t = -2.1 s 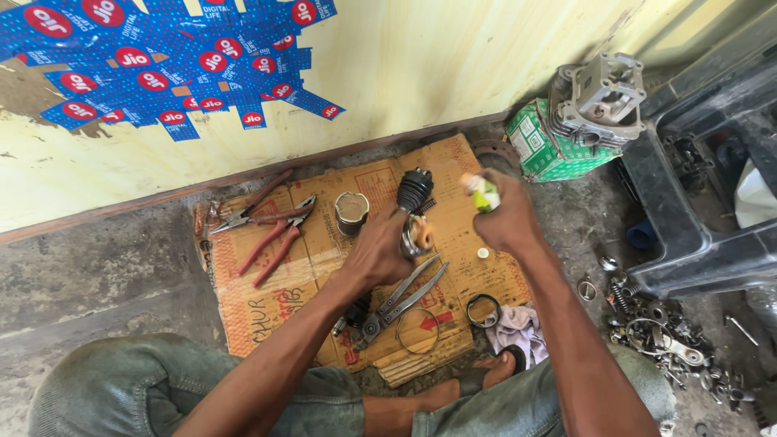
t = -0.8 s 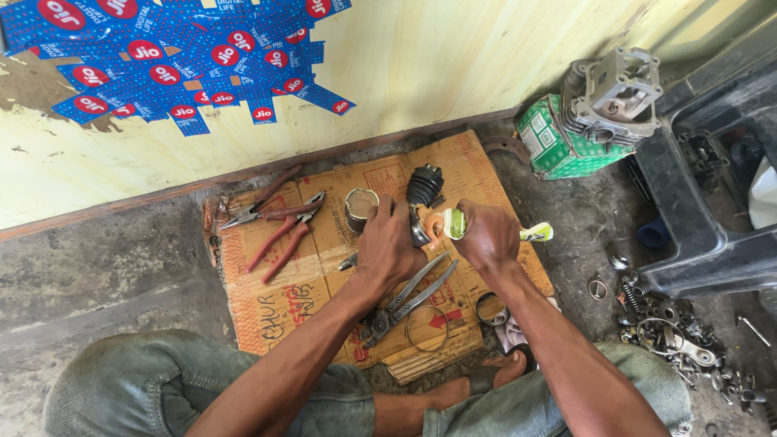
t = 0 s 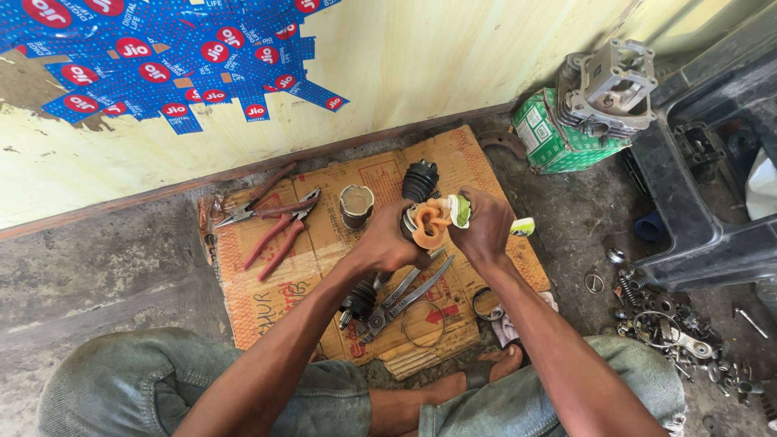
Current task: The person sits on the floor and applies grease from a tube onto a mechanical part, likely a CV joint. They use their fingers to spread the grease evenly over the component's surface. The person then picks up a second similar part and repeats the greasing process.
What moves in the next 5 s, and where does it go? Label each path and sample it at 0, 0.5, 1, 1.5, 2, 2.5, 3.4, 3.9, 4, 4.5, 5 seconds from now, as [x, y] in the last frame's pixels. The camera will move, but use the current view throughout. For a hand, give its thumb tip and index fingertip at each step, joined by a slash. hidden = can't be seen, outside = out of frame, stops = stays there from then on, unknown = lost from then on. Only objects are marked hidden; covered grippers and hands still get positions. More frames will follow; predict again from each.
green and white grease pouch: [483, 217] [481, 215] [482, 206] [489, 207] [493, 227] [452, 259] stops
metal CV joint housing with splined shaft: [412, 228] [411, 233] [412, 231] [421, 241] [409, 215] [390, 206] [411, 206] [406, 207] stops
left hand: [425, 262]/[422, 223] [427, 256]/[424, 213] [426, 249]/[418, 212] [418, 253]/[444, 217] [416, 236]/[421, 181] [423, 207]/[410, 193] [428, 228]/[406, 190] [424, 230]/[407, 189] [422, 229]/[406, 188] [416, 236]/[409, 198] [411, 242]/[416, 201]
right hand: [449, 201]/[463, 210] [455, 212]/[457, 192] [449, 202]/[456, 180] [461, 203]/[476, 151] [470, 210]/[474, 174] [467, 206]/[489, 177] [449, 235]/[425, 167] [446, 236]/[419, 203] [450, 230]/[423, 203] [448, 238]/[415, 199] [458, 227]/[428, 190]

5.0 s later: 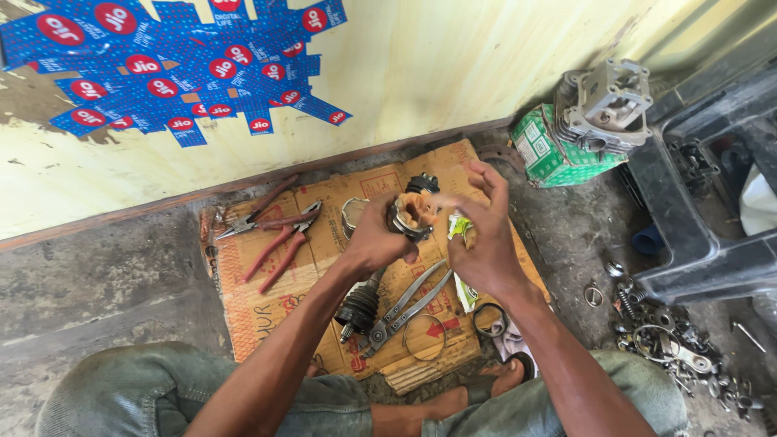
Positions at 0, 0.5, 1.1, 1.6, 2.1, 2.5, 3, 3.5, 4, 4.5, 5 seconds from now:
metal CV joint housing with splined shaft: [406, 221] [407, 225] [403, 237] [405, 238] [407, 234] [404, 235] [398, 237] [395, 235] [400, 237] stops
left hand: [414, 252]/[418, 212] [411, 259]/[425, 218] [386, 269]/[428, 227] [395, 267]/[420, 230] [404, 260]/[419, 223] [401, 260]/[420, 224] [385, 265]/[415, 226] [385, 259]/[409, 227] [399, 252]/[410, 242] [398, 233]/[413, 235] [397, 235]/[416, 235]
right hand: [460, 239]/[431, 202] [462, 243]/[425, 221] [475, 239]/[431, 232] [462, 249]/[405, 203] [444, 255]/[447, 172] [441, 260]/[414, 212] [466, 244]/[427, 232] [458, 227]/[402, 209] [478, 224]/[441, 182] [449, 248]/[424, 217] [441, 258]/[418, 201]

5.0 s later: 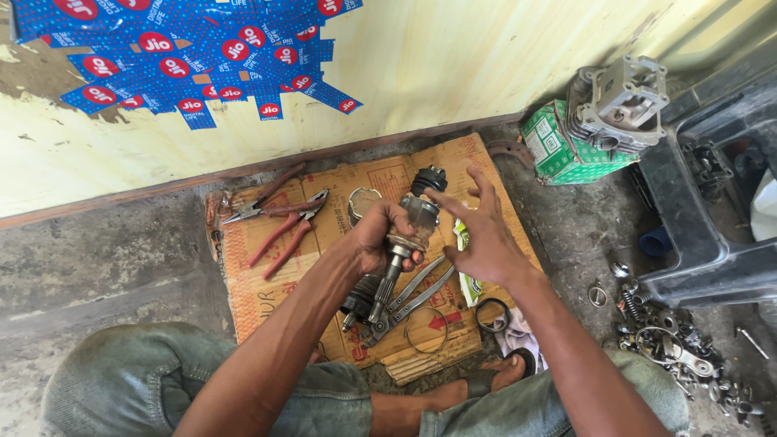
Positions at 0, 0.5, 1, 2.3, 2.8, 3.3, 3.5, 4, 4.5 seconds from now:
metal CV joint housing with splined shaft: [410, 235] [408, 231] [403, 221] [410, 228] [413, 228] [408, 215] stops
left hand: [406, 228]/[425, 229] [408, 228]/[423, 228] [398, 245]/[421, 208] [389, 262]/[417, 223] [399, 261]/[420, 215] [401, 247]/[408, 203] [407, 238]/[410, 198] [419, 219]/[404, 189] [415, 218]/[404, 192]
right hand: [449, 253]/[429, 195] [446, 249]/[446, 178] [469, 241]/[450, 204] [480, 247]/[457, 217] [470, 255]/[450, 230] [447, 260]/[425, 213] [457, 246]/[440, 200] [440, 257]/[435, 204] [449, 256]/[431, 201]

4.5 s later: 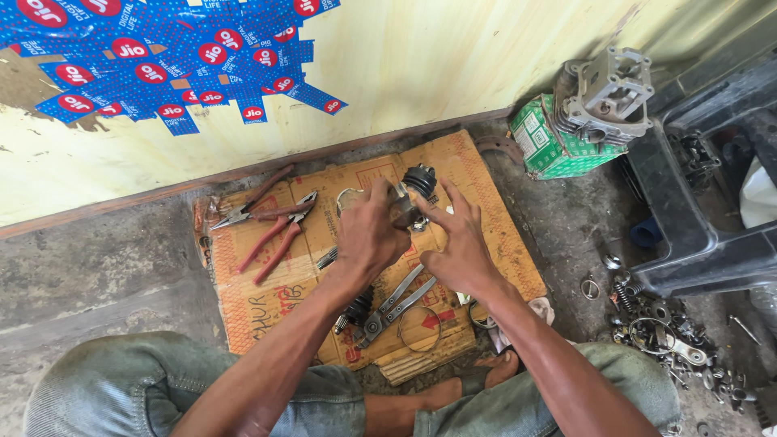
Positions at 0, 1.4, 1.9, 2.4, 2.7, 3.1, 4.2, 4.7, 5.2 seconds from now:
left hand: [401, 219]/[388, 194] [396, 247]/[399, 216] [391, 252]/[411, 219] [394, 249]/[404, 213] [392, 253]/[408, 213] [376, 250]/[413, 222] [401, 249]/[395, 207] [397, 219]/[366, 186] [396, 219]/[379, 185]
right hand: [436, 257]/[416, 202] [452, 235]/[422, 195] [454, 244]/[418, 216] [473, 233]/[430, 193] [429, 260]/[411, 206] [452, 243]/[423, 193] [449, 243]/[444, 176] [449, 252]/[425, 201] [419, 270]/[411, 188]

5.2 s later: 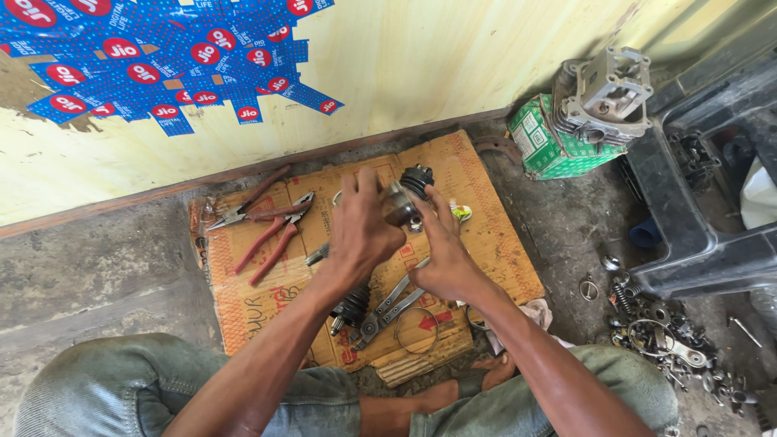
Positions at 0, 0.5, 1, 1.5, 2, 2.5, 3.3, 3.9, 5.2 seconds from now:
green and white grease pouch: [459, 221] [459, 221] [459, 221] [459, 221] [459, 221] [459, 221] [459, 252] [468, 223] [424, 211]
metal CV joint housing with splined shaft: [388, 211] [377, 213] [379, 213] [374, 203] [375, 195] [367, 197] [375, 251] [368, 256] [342, 259]
left hand: [394, 220]/[377, 186] [387, 215]/[368, 184] [382, 224]/[373, 189] [386, 213]/[363, 185] [391, 201]/[361, 179] [388, 206]/[362, 175] [371, 259]/[379, 239] [383, 248]/[386, 229] [418, 217]/[415, 214]
right hand: [416, 272]/[409, 189] [433, 257]/[416, 199] [434, 242]/[418, 201] [415, 265]/[407, 206] [433, 251]/[399, 207] [443, 223]/[441, 202] [448, 261]/[480, 206] [471, 233]/[509, 192] [429, 217]/[459, 165]

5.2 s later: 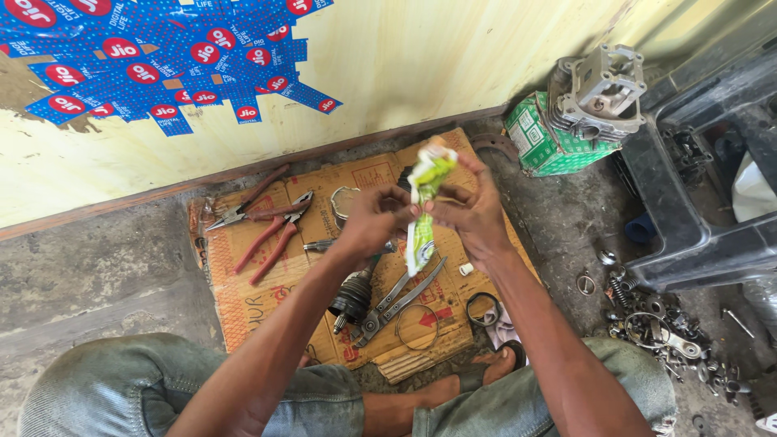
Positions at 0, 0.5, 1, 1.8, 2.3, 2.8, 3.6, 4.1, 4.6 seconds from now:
green and white grease pouch: [424, 204] [424, 217] [417, 215] [427, 196] [423, 195] [428, 215] [426, 195] [434, 187] [427, 209]
left hand: [418, 210]/[415, 207] [418, 212]/[413, 218] [405, 210]/[401, 215] [412, 198]/[404, 207] [414, 201]/[416, 201] [420, 206]/[415, 226] [412, 202]/[412, 213] [426, 227]/[419, 238] [398, 192]/[403, 202]
right hand: [429, 209]/[458, 158] [420, 206]/[468, 167] [414, 205]/[460, 156] [449, 194]/[493, 149] [448, 200]/[490, 156] [445, 204]/[480, 157] [445, 213]/[486, 159] [454, 204]/[492, 150] [447, 227]/[472, 155]

